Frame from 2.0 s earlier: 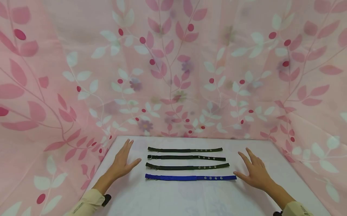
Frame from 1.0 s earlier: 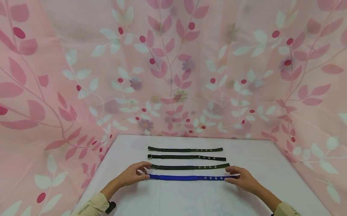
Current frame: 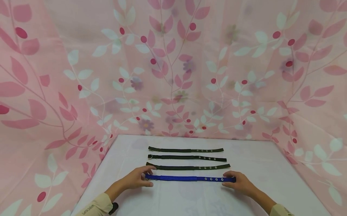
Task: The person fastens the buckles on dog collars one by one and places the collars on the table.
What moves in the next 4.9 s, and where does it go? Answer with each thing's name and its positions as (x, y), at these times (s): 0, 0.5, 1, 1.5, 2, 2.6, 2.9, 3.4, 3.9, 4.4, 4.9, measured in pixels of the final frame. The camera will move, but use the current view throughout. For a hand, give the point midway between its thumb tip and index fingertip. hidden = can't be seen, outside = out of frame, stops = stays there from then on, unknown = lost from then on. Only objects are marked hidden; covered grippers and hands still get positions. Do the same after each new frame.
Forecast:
left hand: (153, 178) (149, 184) (148, 178) (150, 169) (148, 159) (148, 147) (149, 147) (147, 149) (156, 148) (165, 149) (171, 152)
right hand: (222, 182) (222, 184) (223, 181) (224, 172) (224, 166) (219, 157) (218, 155) (215, 155) (209, 155) (199, 157) (191, 159)

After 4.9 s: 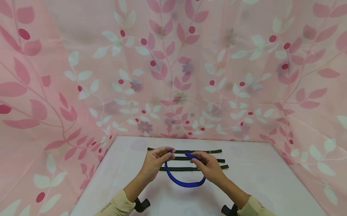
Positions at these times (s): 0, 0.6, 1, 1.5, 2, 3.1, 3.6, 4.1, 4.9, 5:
blue dog collar: (189, 185) (189, 185) (189, 186) (188, 192) (188, 192) (183, 178) (187, 178) (189, 176) stops
left hand: (171, 152) (177, 156) (179, 156) (180, 156) (179, 156) (167, 146) (155, 146) (144, 146) stops
right hand: (190, 159) (183, 159) (181, 158) (178, 158) (176, 162) (178, 160) (180, 162) stops

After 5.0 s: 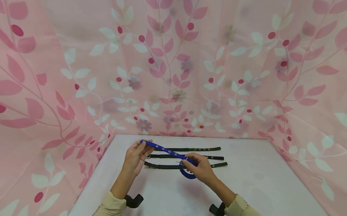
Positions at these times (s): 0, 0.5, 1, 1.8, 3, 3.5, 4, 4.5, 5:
blue dog collar: (190, 176) (191, 179) (191, 178) (187, 177) (181, 179) (179, 178) (176, 177) stops
left hand: (144, 142) (147, 144) (156, 151) (179, 161) (178, 163) (177, 161) (174, 160) (176, 165) (174, 165)
right hand: (182, 162) (184, 159) (186, 157) (184, 156) (186, 149) (191, 146) (189, 148) (188, 151) (187, 153)

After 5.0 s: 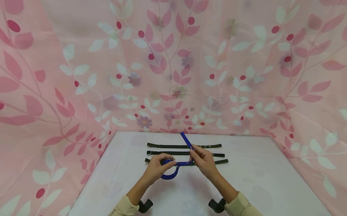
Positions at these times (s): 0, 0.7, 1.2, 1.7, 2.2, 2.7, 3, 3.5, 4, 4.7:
left hand: (175, 163) (170, 156) (170, 156) (171, 159) (174, 161) (172, 160) (172, 158) (171, 158) (174, 158) (170, 154)
right hand: (187, 150) (182, 159) (180, 163) (178, 167) (175, 166) (180, 161) (180, 161) (182, 160) (173, 160) (174, 159)

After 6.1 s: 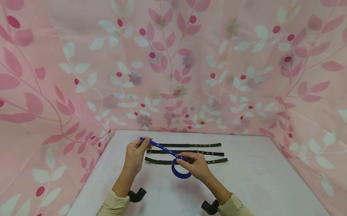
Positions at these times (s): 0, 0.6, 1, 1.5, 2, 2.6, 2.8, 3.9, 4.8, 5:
blue dog collar: (185, 176) (185, 176) (186, 176) (186, 177) (185, 173) (181, 174) (179, 175) (177, 175) (176, 172) (175, 170)
left hand: (149, 140) (148, 140) (149, 141) (151, 141) (168, 153) (174, 160) (174, 161) (176, 165) (173, 162) (173, 162)
right hand: (176, 161) (175, 161) (177, 161) (179, 160) (182, 155) (183, 157) (181, 155) (184, 152) (183, 153) (182, 154)

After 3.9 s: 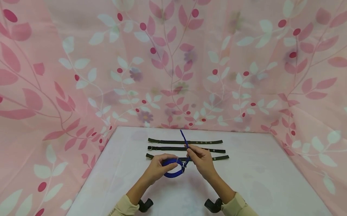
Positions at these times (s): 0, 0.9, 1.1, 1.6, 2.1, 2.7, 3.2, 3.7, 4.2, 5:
blue dog collar: (178, 173) (176, 170) (175, 167) (176, 170) (177, 168) (177, 169) (176, 165) (173, 161) stops
left hand: (177, 163) (174, 160) (174, 160) (176, 165) (175, 163) (175, 163) (173, 161) (168, 159) (170, 160) (172, 160)
right hand: (185, 149) (184, 151) (183, 152) (182, 153) (182, 153) (182, 154) (183, 157) (180, 162) stops

